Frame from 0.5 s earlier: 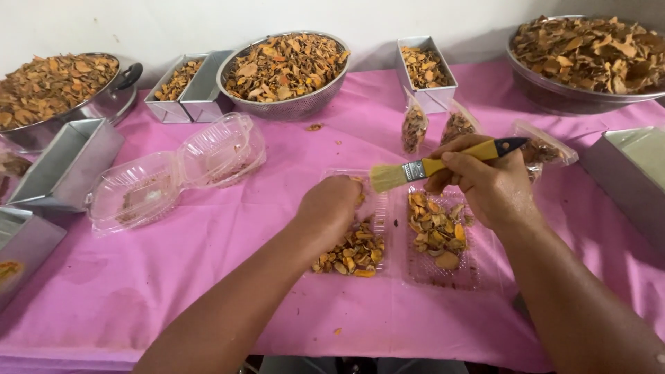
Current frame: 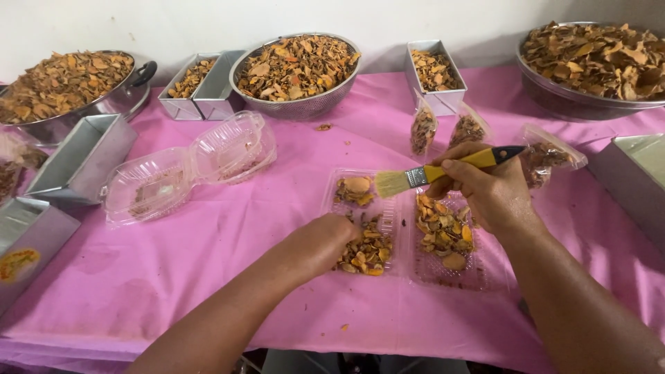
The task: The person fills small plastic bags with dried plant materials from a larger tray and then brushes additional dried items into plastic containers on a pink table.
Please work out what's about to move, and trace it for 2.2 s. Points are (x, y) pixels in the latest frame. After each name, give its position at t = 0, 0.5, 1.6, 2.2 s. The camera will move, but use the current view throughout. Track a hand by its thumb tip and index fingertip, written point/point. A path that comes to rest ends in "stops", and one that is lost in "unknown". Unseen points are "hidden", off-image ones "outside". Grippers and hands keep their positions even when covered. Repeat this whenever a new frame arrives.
yellow and black paintbrush: (442, 170) (425, 184) (425, 187) (413, 208)
left hand: (344, 252)/(353, 252) (353, 226)/(355, 217) (347, 210)/(347, 201) (347, 219)/(347, 209)
right hand: (443, 165)/(435, 161) (427, 187)/(418, 184) (421, 190)/(411, 185) (411, 202)/(403, 199)

